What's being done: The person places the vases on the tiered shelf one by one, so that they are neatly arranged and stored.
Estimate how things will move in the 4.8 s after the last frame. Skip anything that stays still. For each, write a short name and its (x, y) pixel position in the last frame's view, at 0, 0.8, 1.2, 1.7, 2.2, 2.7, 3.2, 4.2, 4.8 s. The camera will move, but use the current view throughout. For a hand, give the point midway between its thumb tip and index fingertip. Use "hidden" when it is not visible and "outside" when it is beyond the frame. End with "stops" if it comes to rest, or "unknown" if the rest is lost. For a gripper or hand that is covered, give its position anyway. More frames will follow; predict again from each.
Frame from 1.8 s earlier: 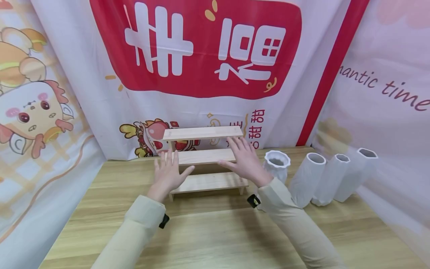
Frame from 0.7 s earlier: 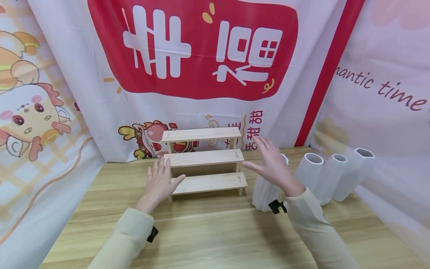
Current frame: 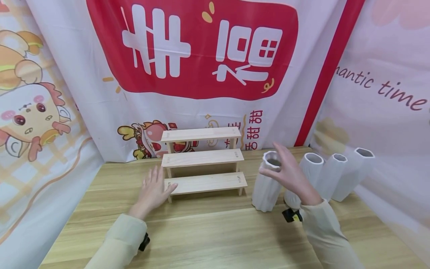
white ribbed vase with wide scalloped rim: (269, 183) (269, 183) (269, 183) (269, 182) (268, 182) (269, 179) (266, 174) (230, 169) (210, 168)
left hand: (167, 174) (165, 183) unknown
right hand: (262, 155) (270, 160) (270, 161) (270, 160) (270, 161) (270, 156) (264, 150) (228, 144) (206, 144)

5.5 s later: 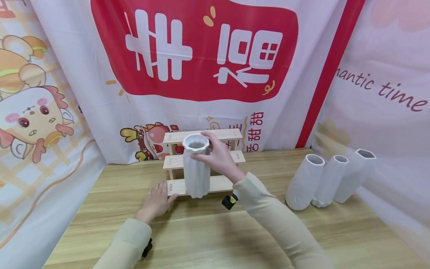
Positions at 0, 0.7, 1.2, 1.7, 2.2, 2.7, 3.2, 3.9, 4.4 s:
white ribbed vase with wide scalloped rim: (197, 167) (189, 166) stops
right hand: (192, 144) (184, 143) (181, 142) (181, 142) (183, 141) (184, 141) (193, 140) (217, 139) (236, 142)

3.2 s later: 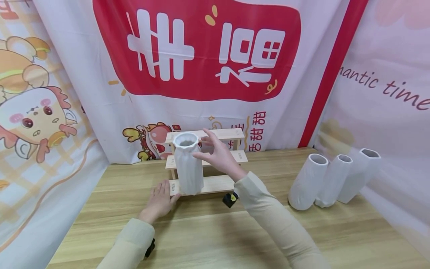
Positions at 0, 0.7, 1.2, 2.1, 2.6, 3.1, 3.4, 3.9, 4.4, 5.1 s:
right hand: (195, 140) (220, 139) (238, 141) (271, 141) (293, 139) (309, 144) (312, 147) (311, 155) stops

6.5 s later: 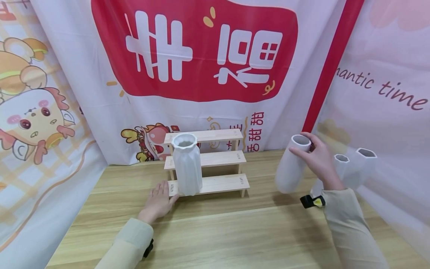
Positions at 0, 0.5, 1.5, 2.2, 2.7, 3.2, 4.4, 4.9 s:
smooth white tapered vase with round mouth: (292, 164) (277, 159) (245, 158) (230, 163) stops
right hand: (292, 140) (273, 135) (239, 134) (222, 139) (219, 140) (219, 139) (220, 139) (227, 138)

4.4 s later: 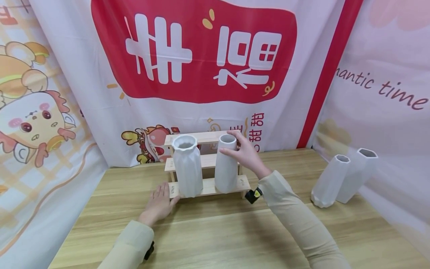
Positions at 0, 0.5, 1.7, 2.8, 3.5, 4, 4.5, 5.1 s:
right hand: (220, 140) (227, 139) (274, 139) (337, 144) (335, 155) stops

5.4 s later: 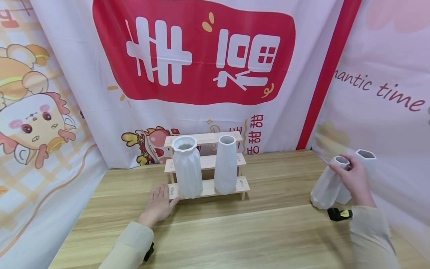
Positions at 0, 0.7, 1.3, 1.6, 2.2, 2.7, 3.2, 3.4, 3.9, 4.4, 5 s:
white faceted vase with narrow neck: (329, 183) (318, 158) (295, 146) (287, 142) (269, 131) (251, 127) (236, 125) (230, 123) (217, 122) (208, 128) (198, 133)
right hand: (332, 159) (318, 133) (294, 120) (284, 116) (263, 106) (244, 102) (229, 100) (223, 100) (210, 99) (198, 104) (188, 112)

